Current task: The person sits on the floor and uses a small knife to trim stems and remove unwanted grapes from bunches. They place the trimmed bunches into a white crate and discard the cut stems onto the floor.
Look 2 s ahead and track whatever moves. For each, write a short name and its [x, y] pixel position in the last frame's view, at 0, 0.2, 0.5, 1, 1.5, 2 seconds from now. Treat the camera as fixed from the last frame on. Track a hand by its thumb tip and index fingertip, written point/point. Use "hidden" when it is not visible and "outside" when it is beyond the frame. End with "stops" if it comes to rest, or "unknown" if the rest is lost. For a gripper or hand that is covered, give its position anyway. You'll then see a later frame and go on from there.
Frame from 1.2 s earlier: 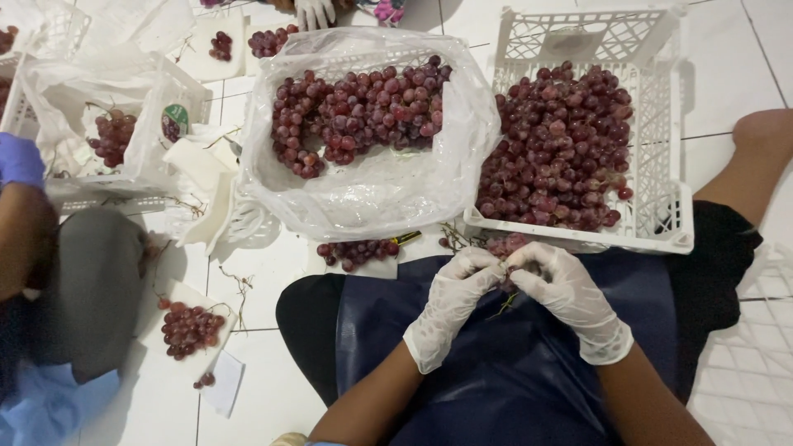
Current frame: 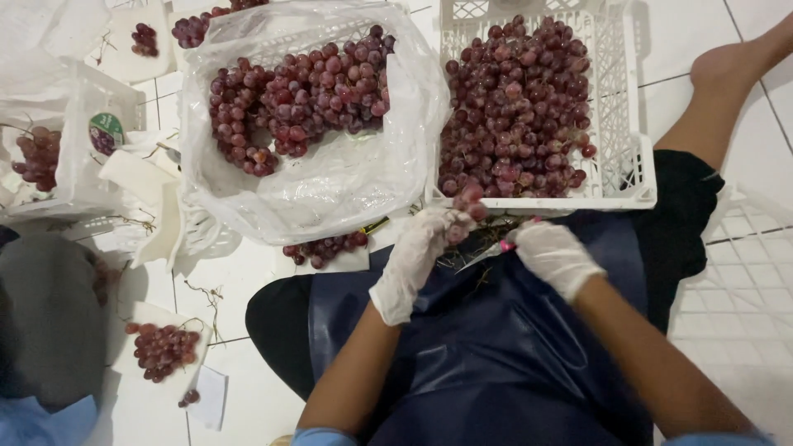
small knife with pink handle: [488, 253] [482, 256] [489, 246] [509, 215] [471, 207] [496, 194]
small bunch of red grapes: [466, 209] [469, 181] [469, 181] hidden hidden hidden
left hand: [448, 217]/[453, 220] [451, 206]/[460, 206] [473, 206]/[476, 202] [464, 211]/[467, 212] [468, 207]/[469, 207] [466, 216]/[466, 210]
right hand: [508, 242]/[506, 241] [499, 244]/[497, 243] [512, 245]/[511, 243] [534, 239]/[530, 223] [505, 234]/[499, 218] [497, 224]/[504, 211]

